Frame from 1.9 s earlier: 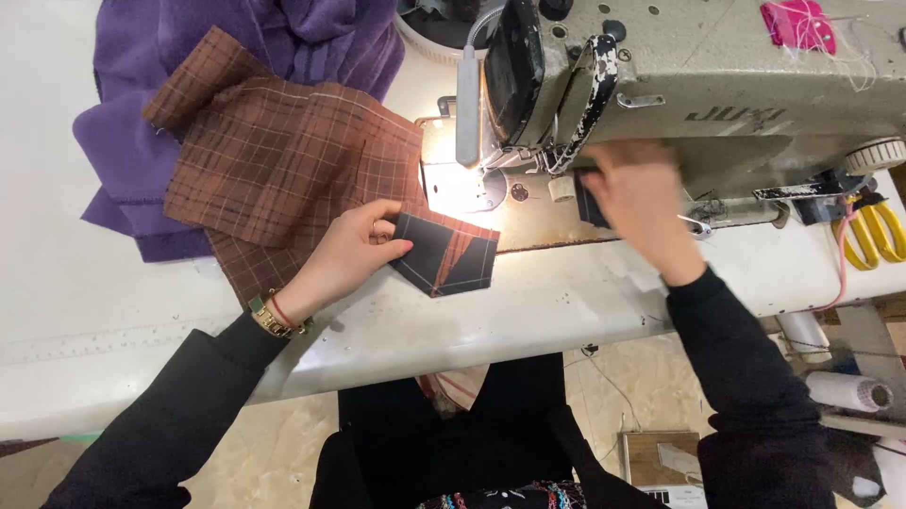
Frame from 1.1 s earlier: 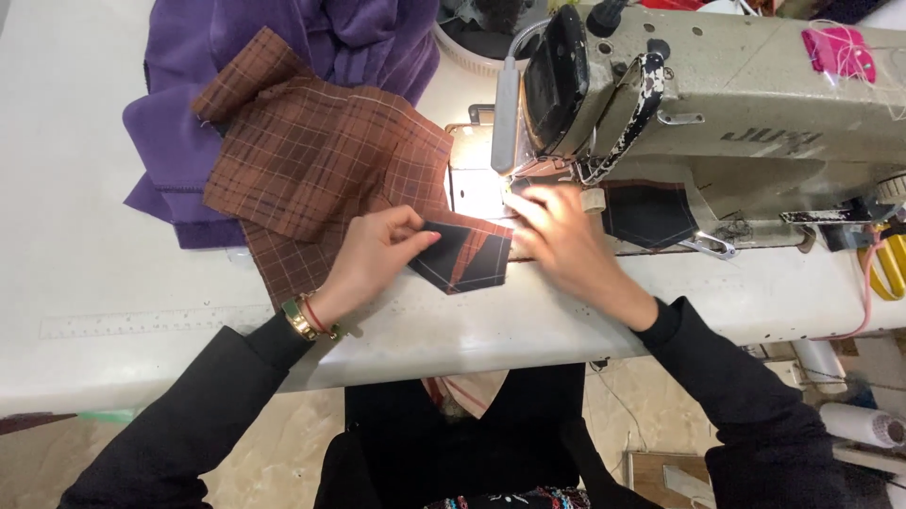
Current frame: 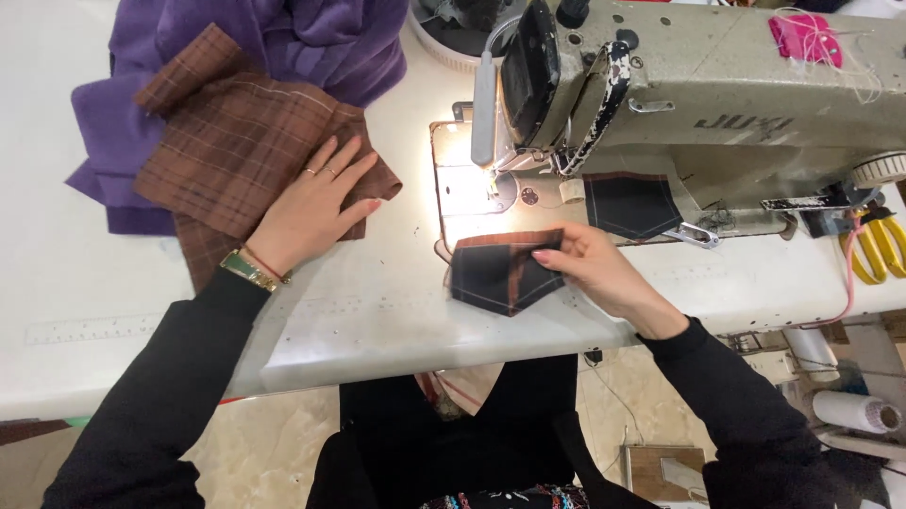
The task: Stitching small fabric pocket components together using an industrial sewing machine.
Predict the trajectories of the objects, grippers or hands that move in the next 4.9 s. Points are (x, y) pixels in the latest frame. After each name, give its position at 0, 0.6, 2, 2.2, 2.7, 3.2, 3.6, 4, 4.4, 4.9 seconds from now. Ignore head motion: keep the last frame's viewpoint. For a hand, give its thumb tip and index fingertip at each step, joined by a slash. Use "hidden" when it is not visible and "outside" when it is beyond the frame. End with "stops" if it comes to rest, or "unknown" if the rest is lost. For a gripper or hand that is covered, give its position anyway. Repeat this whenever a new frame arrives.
black and plaid pocket piece: (508, 269) (479, 279) (447, 231) (448, 231) (448, 230) (449, 229) (457, 227) (460, 218) stops
left hand: (376, 203)/(376, 160) (454, 284)/(445, 262) (414, 211)/(402, 215) (415, 212)/(403, 214) (415, 213)/(404, 213) (413, 210)/(409, 197) (490, 286)/(485, 236) (487, 274)/(494, 228) stops
right hand: (535, 259)/(530, 241) (507, 268)/(500, 250) (501, 243)/(509, 238) (506, 238)/(507, 237) (510, 238)/(509, 238) (503, 247)/(490, 231) (509, 239)/(505, 229) (508, 192)/(512, 176) (508, 194)/(516, 172) (506, 204)/(513, 190)

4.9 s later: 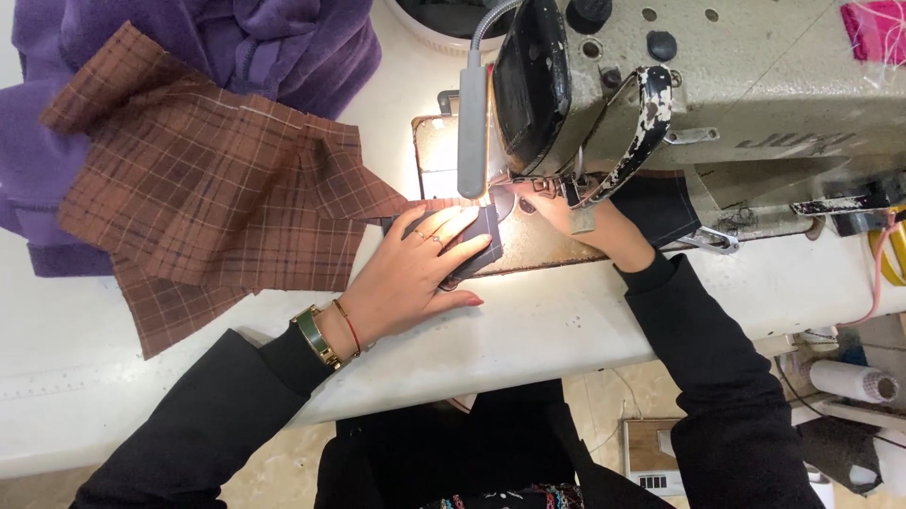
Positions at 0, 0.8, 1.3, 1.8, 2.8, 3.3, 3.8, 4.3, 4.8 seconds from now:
black and plaid pocket piece: (456, 233) (458, 235) (457, 232) (454, 232) (437, 247) (434, 247) (432, 245) (437, 245) (455, 236)
left hand: (485, 304)/(492, 239) (486, 305)/(488, 241) (464, 262)/(470, 241) (480, 287)/(475, 260) (367, 264)/(390, 246) (379, 282)/(377, 225) (377, 278)/(379, 224) (374, 260)/(401, 265) (466, 272)/(472, 243)
right hand: (503, 193)/(510, 174) (871, 333)/outside (899, 345)/(863, 298) (904, 351)/(849, 294) (500, 272)/(484, 260) (479, 279)/(463, 262) (463, 305)/(449, 276) (473, 308)/(459, 275) (520, 282)/(507, 254)

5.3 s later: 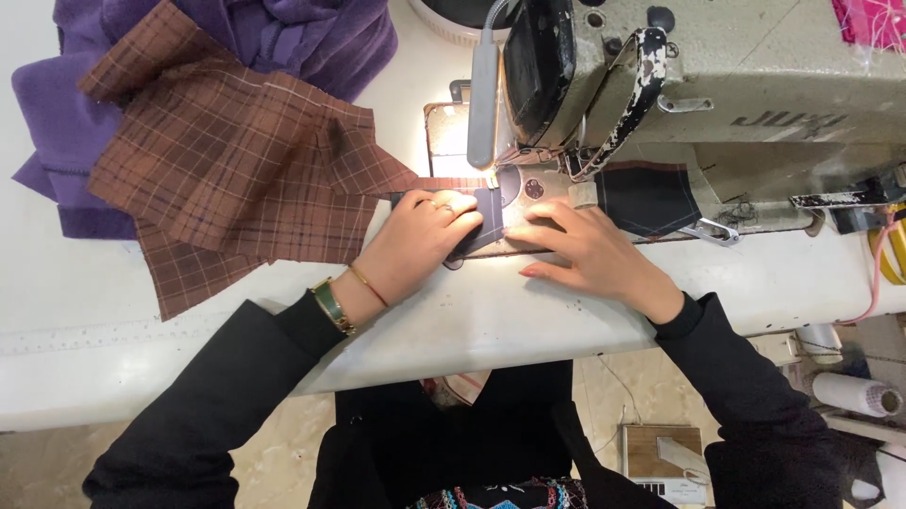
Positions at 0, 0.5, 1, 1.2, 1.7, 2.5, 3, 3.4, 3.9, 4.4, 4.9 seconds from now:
left hand: (462, 229)/(481, 216) (470, 232)/(473, 219) (471, 229)/(474, 216) (482, 237)/(476, 214) (487, 233)/(479, 210) (492, 243)/(496, 209) (494, 242)/(495, 209) (494, 245)/(497, 213) (444, 197)/(460, 197) (415, 206)/(445, 210) (470, 240)/(474, 233)
right hand: (522, 274)/(509, 237) (522, 280)/(505, 245) (519, 281)/(504, 242) (516, 282)/(502, 244) (524, 260)/(512, 233) (522, 188)/(515, 166) (516, 185)/(512, 160) (512, 183)/(513, 153) (904, 330)/(870, 291) (898, 331)/(870, 291) (766, 223)/(796, 200)

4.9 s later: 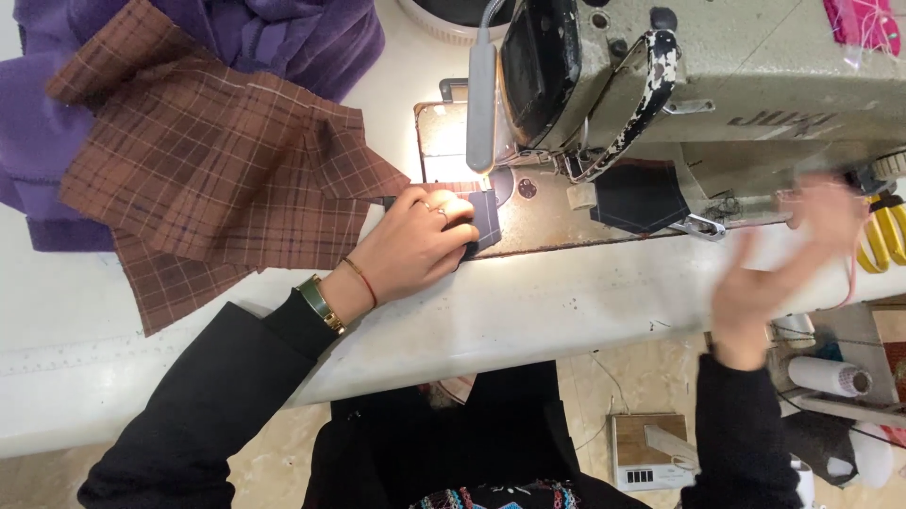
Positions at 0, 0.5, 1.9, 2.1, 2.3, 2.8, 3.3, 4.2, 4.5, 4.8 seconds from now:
left hand: (465, 243)/(468, 237) (477, 273)/(484, 241) (476, 269)/(480, 240) (477, 269)/(482, 239) (476, 269)/(482, 237) (473, 270)/(483, 228) (475, 268)/(483, 227) (480, 287)/(484, 244) (481, 282)/(485, 246) (479, 275)/(485, 240)
right hand: (759, 222)/(785, 199) (499, 178)/(501, 167) (500, 200)/(489, 177) (506, 195)/(491, 177) (487, 184)/(499, 166) (780, 206)/(795, 192) (766, 241)/(760, 213) (763, 235)/(759, 212) (795, 216)/(826, 191) (580, 221)/(589, 218)

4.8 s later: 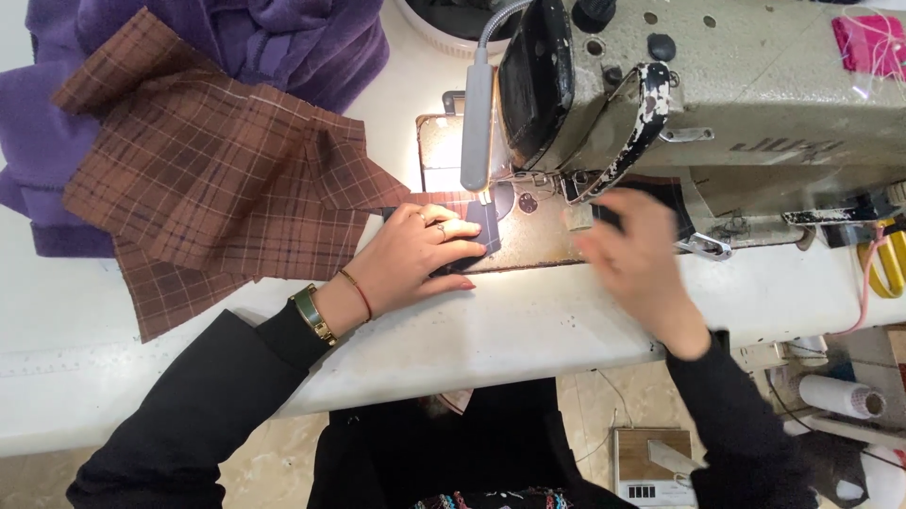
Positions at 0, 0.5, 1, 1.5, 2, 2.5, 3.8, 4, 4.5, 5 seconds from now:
black and plaid pocket piece: (456, 225) (458, 214) (451, 198) (443, 195) (442, 193) (443, 191) (441, 175) stops
left hand: (475, 287)/(483, 252) (472, 275)/(478, 242) (470, 263)/(477, 228) (466, 261)/(456, 260) (455, 244)/(463, 234) (464, 256)/(469, 236) (452, 227)/(467, 221) (452, 226)/(465, 221) stops
right hand: (580, 235)/(589, 233) (528, 237)/(506, 223) (525, 236)/(504, 222) (525, 237)/(504, 226) (526, 240)/(502, 229) (527, 237)/(502, 227) (522, 235)/(508, 219) (521, 233)/(507, 219) (527, 237)/(509, 220) (553, 197)/(571, 191)

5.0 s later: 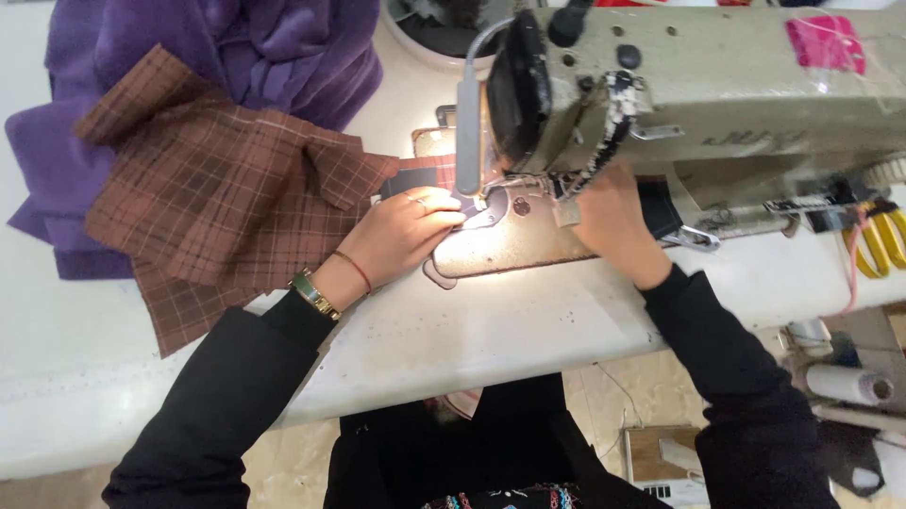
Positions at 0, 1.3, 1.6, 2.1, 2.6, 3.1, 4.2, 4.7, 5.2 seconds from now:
white thread spool: hidden (535, 265) (526, 284) (505, 305) (443, 267) (428, 261) (420, 263) (559, 305) hidden
metal thread snips: (694, 238) (694, 238) (694, 238) (694, 238) (686, 239) (679, 244) (545, 273) (702, 218) (727, 246)
left hand: (451, 228)/(462, 220) (522, 201)/(570, 240) (561, 243)/(559, 248) (509, 346)/(525, 323) (472, 293)/(463, 258) (466, 277)/(452, 247) (465, 280)/(444, 241) (576, 332)/(575, 281) (623, 160)/(598, 168)
right hand: (546, 200)/(563, 193) (583, 246)/(587, 221) (561, 262)/(564, 251) (755, 237)/(741, 245) (679, 251)/(683, 242) (677, 255)/(691, 253) (564, 283)/(561, 260) (719, 239)/(728, 222) (615, 271)/(618, 254)

